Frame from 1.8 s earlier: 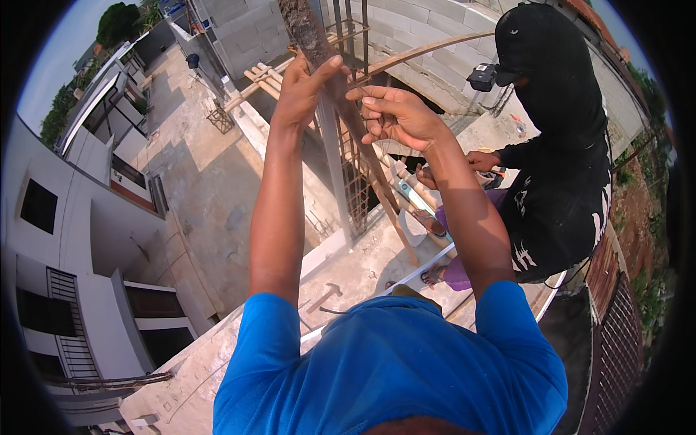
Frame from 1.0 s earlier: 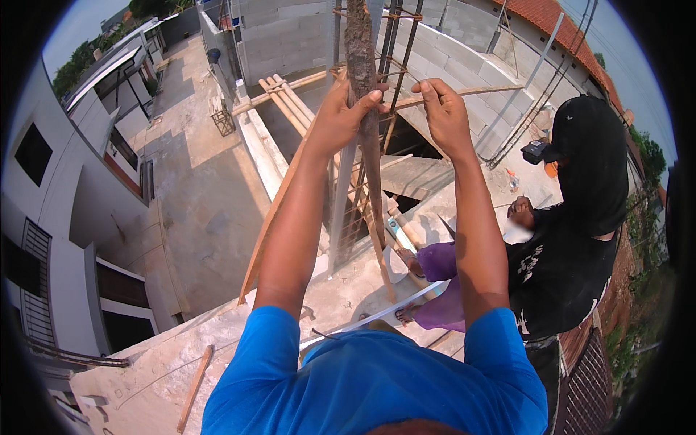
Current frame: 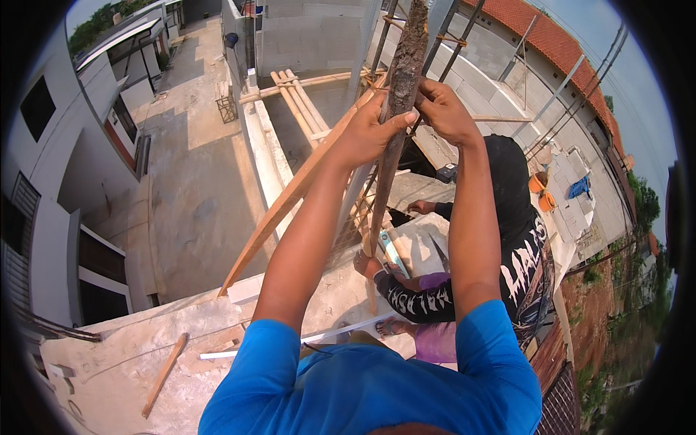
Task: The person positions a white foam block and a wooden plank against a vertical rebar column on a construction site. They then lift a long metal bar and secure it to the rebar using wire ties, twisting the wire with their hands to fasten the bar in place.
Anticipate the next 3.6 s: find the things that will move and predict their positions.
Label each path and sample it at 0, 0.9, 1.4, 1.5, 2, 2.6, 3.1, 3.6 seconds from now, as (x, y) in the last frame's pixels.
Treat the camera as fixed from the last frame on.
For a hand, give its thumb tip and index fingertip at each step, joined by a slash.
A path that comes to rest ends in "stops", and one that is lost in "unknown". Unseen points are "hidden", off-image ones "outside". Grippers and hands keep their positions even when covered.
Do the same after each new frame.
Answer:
bark-edged wooden plank: (391, 150) (392, 179) (382, 186) (390, 175) (381, 180) (379, 183) (381, 203) (388, 196)
thin tie wire: (411, 91) (406, 101) (402, 107) (402, 108) (394, 108) (394, 113) (401, 116) (399, 118)
left hand: (415, 114)/(409, 99) (402, 105)/(399, 91) (402, 115)/(388, 94) (406, 115)/(392, 90) (396, 115)/(384, 87) (404, 132)/(379, 100) (410, 140)/(409, 131) (398, 132)/(397, 124)
right hand: (410, 92)/(398, 89) (418, 97)/(412, 88) (413, 102)/(409, 92) (412, 110)/(420, 93) (387, 121)/(397, 109) (405, 110)/(411, 117) (406, 108)/(416, 109) (408, 118)/(412, 103)

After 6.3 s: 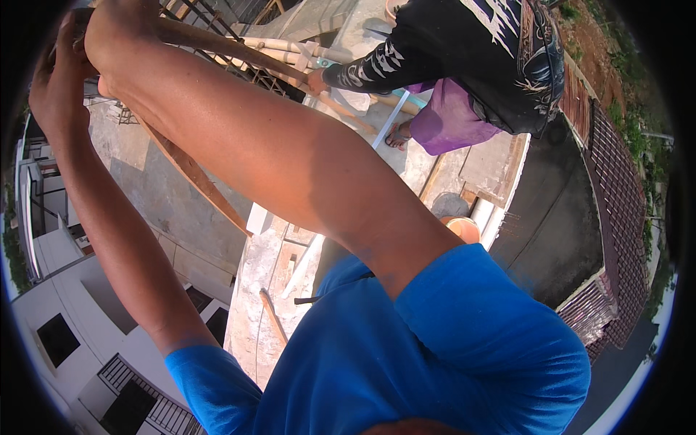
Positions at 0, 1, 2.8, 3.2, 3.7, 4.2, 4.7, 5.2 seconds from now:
bark-edged wooden plank: (207, 41) (196, 43) (105, 80) (141, 36) (167, 44) (165, 48) (162, 48) (155, 43)
right hand: (117, 3)/(104, 16) (441, 188)/(442, 188) (312, 140)/(319, 135) (359, 210)/(364, 209) (390, 225)/(391, 226) (391, 215)/(392, 216) (384, 220)/(385, 220) (388, 222)/(389, 222)

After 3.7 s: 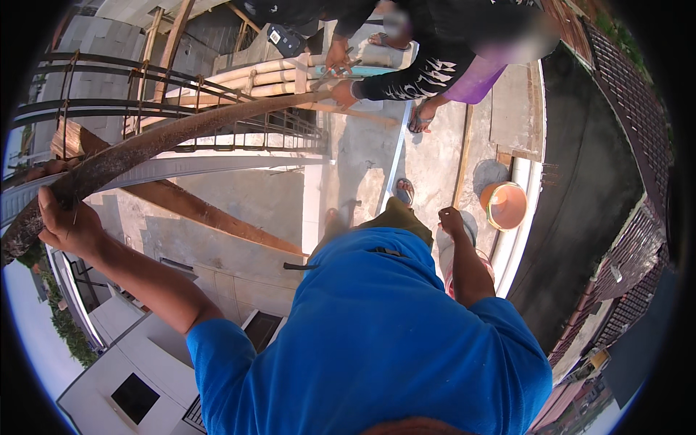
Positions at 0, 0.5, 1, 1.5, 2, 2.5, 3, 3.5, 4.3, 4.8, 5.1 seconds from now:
bark-edged wooden plank: (163, 135) (163, 139) (159, 140) (150, 139) (143, 141) (144, 158) (138, 191) (145, 178) (133, 171) (136, 171) (155, 131)
left hand: (42, 193)/(45, 163) (39, 204)/(42, 171) (39, 199)/(43, 168) (42, 192)/(45, 165) (45, 182)/(50, 160) (49, 180)/(52, 154) (43, 184)/(53, 163) (36, 170)/(61, 154) (54, 155)/(59, 135) (43, 172)/(42, 151) (58, 153)/(58, 136)
right hand: (439, 212)/(440, 212) (438, 202)/(439, 203) (432, 209)/(433, 209) (436, 209)/(437, 209) (436, 206)/(437, 206) (441, 202)/(442, 202) (441, 203)/(442, 205) (439, 206)/(439, 208) (436, 205)/(437, 206) (431, 197)/(432, 196) (432, 209)/(433, 209)

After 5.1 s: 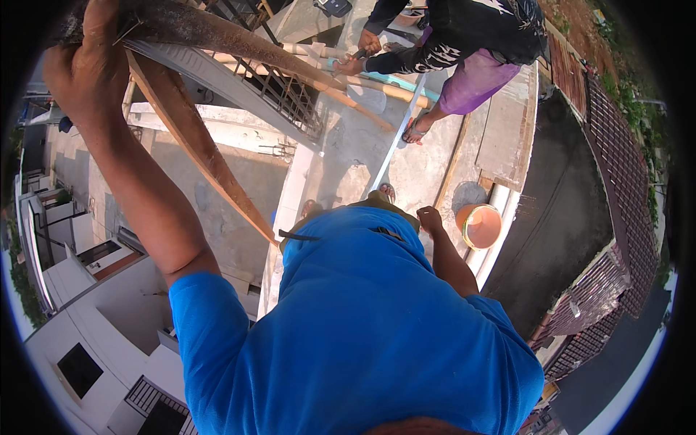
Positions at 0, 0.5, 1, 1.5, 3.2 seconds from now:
bark-edged wooden plank: (212, 33) (209, 39) (208, 39) (200, 38) (198, 42)

